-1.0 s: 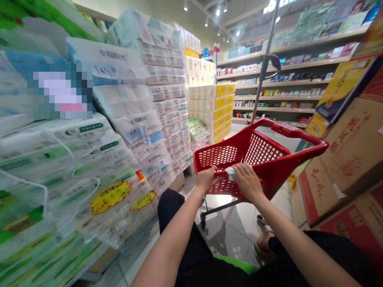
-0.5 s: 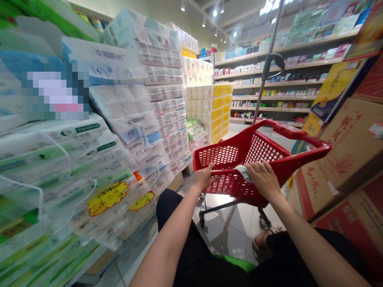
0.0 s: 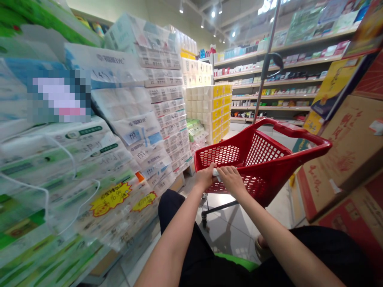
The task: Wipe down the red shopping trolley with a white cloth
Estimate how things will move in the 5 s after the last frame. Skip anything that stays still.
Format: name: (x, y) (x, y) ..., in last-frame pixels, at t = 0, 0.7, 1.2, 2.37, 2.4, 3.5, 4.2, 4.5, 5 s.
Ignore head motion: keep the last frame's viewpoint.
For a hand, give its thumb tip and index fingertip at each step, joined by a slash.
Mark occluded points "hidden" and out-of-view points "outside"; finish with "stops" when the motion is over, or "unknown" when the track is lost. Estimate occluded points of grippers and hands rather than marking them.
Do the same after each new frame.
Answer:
red shopping trolley: (256, 164) (254, 162) (252, 162) (249, 162) (250, 162) (244, 161) stops
white cloth: (218, 174) (244, 170) (240, 174) (231, 177) (232, 177) (225, 176) (212, 177) (220, 178) (225, 182)
left hand: (218, 177)/(216, 167) (222, 178)/(215, 168) (221, 179)/(215, 170) (229, 187)/(227, 170) (231, 184)/(229, 170) (223, 174)/(219, 173) (208, 174)/(206, 174) (216, 176)/(212, 176) (221, 182)/(220, 180)
right hand: (221, 176)/(217, 170) (248, 173)/(244, 164) (250, 177)/(241, 166) (244, 170)/(251, 169) (244, 170)/(251, 169) (241, 171)/(245, 168) (237, 173)/(242, 168) (243, 172)/(246, 165) (236, 181)/(229, 171)

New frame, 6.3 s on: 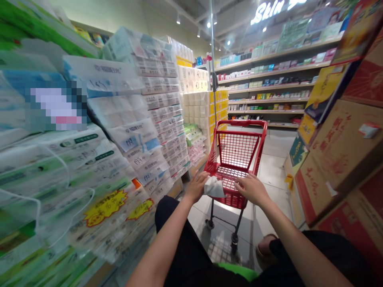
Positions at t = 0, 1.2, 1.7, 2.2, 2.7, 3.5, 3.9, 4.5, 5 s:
red shopping trolley: (235, 166) (235, 168) (235, 168) (234, 167) (231, 167) (229, 163) (226, 164) (220, 164) (223, 165)
white cloth: (213, 187) (226, 196) (222, 195) (229, 194) (234, 199) (238, 192) (239, 195) (231, 183) (222, 176)
left hand: (206, 184)/(211, 179) (228, 194)/(226, 189) (221, 193)/(223, 188) (227, 193)/(228, 190) (232, 199)/(234, 193) (240, 194)/(234, 186) (238, 192)/(237, 187) (229, 178)/(227, 175) (218, 173)/(220, 168)
right hand: (235, 183)/(237, 185) (242, 183)/(245, 191) (244, 183)/(247, 192) (238, 185)/(241, 190) (243, 187)/(246, 194) (242, 187)/(241, 188) (247, 187)/(244, 190) (241, 185)/(244, 191) (252, 186)/(256, 191)

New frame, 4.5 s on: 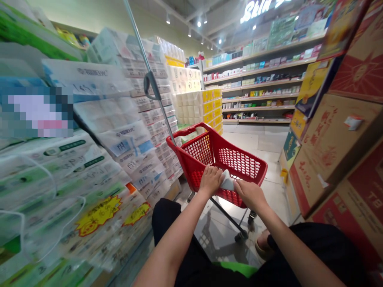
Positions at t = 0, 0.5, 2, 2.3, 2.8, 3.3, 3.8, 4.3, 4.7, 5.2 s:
white cloth: (226, 181) (216, 174) (241, 191) (239, 190) (241, 193) (237, 193) (256, 193) (242, 196) (243, 196) (251, 185)
left hand: (224, 176)/(222, 173) (213, 172)/(215, 167) (231, 181)/(235, 174) (226, 177)/(226, 176) (227, 176)/(226, 176) (223, 175)/(222, 176) (223, 176)/(222, 178) (214, 175)/(213, 179) (211, 175)/(211, 179) (212, 175)/(210, 179)
right hand: (236, 182)/(239, 188) (246, 183)/(251, 187) (242, 186)/(240, 175) (238, 186)/(238, 183) (239, 187)/(243, 190) (237, 189)/(239, 189) (257, 186)/(253, 185) (249, 196)/(243, 191) (229, 202)/(228, 196) (253, 191)/(250, 188)

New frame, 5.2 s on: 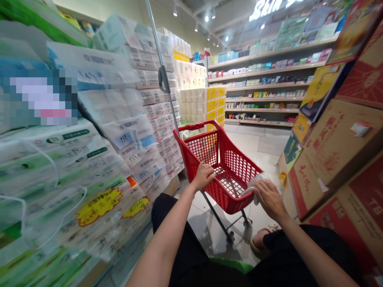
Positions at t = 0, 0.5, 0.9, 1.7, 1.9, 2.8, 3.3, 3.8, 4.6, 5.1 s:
red shopping trolley: (219, 165) (216, 166) (216, 167) (216, 166) (217, 166) (219, 170) (222, 171) (223, 170) (229, 166) (238, 166)
white cloth: (254, 185) (234, 200) (233, 200) (234, 180) (237, 189) (234, 197) (234, 197) (230, 180) (243, 165) (226, 187)
left hand: (214, 173)/(213, 177) (204, 172)/(207, 176) (225, 192)/(219, 192) (225, 195)/(217, 194) (225, 196)/(218, 196) (219, 205)/(209, 204) (215, 207)/(205, 207) (211, 188)/(209, 192) (214, 190)/(209, 190) (215, 190)/(210, 189)
right hand: (255, 191)/(252, 188) (231, 198)/(227, 194) (233, 197)/(229, 194) (240, 182)/(235, 179) (244, 193)/(237, 189) (238, 192)/(234, 190) (239, 191)/(237, 191) (234, 176)/(233, 177) (247, 163)/(246, 161) (231, 185)/(225, 180)

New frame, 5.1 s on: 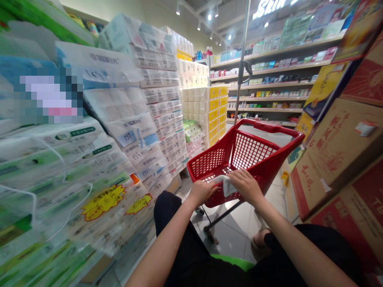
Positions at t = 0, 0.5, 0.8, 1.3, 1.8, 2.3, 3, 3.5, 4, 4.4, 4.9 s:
red shopping trolley: (239, 164) (240, 163) (241, 164) (237, 162) (240, 162) (239, 163) (233, 165) (232, 165) (234, 166) (230, 162) (223, 162)
white cloth: (227, 185) (223, 185) (221, 194) (240, 184) (215, 199) (226, 200) (206, 192) (227, 198) (227, 201) (236, 199) (227, 185)
left hand: (217, 188)/(212, 187) (223, 190)/(217, 173) (216, 181)/(217, 176) (236, 178)/(237, 175) (211, 193)/(215, 189) (221, 193)/(222, 190) (205, 185)/(207, 183) (223, 191)/(224, 188) (225, 190)/(228, 189) (233, 190)/(235, 187) (223, 176)/(228, 173)
right hand: (232, 183)/(227, 178) (231, 187)/(225, 177) (232, 193)/(223, 183) (242, 171)/(241, 173) (244, 171)/(243, 174) (237, 173)/(236, 175) (235, 180)/(230, 181) (234, 187)/(237, 192) (255, 188)/(257, 194) (244, 185)/(245, 190) (251, 186)/(253, 193)

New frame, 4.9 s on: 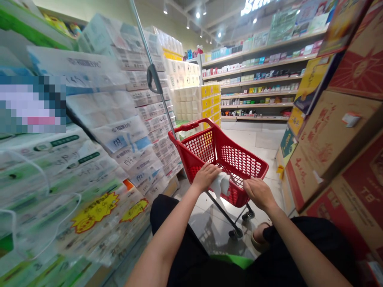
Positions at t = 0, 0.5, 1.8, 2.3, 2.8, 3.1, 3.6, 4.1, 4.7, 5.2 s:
red shopping trolley: (217, 162) (214, 163) (207, 164) (209, 164) (212, 161) (215, 161) (215, 161) (219, 161) (218, 161) (215, 162)
white cloth: (221, 184) (223, 184) (216, 183) (215, 183) (234, 197) (224, 193) (208, 186) (210, 191) (226, 199) (214, 194)
left hand: (217, 176)/(222, 172) (219, 175)/(222, 171) (209, 176)/(214, 169) (210, 176)/(211, 170) (234, 190)/(236, 182) (220, 183)/(223, 179) (225, 190)/(223, 182) (209, 187)/(215, 183) (229, 189)/(229, 185) (213, 187)/(215, 184)
right hand: (244, 184)/(247, 191) (237, 183)/(242, 186) (241, 181)/(241, 174) (237, 184)/(237, 175) (238, 180)/(232, 170) (247, 177)/(247, 180) (227, 186)/(227, 182) (230, 190)/(227, 176) (228, 191)/(227, 174) (216, 192)/(218, 174)

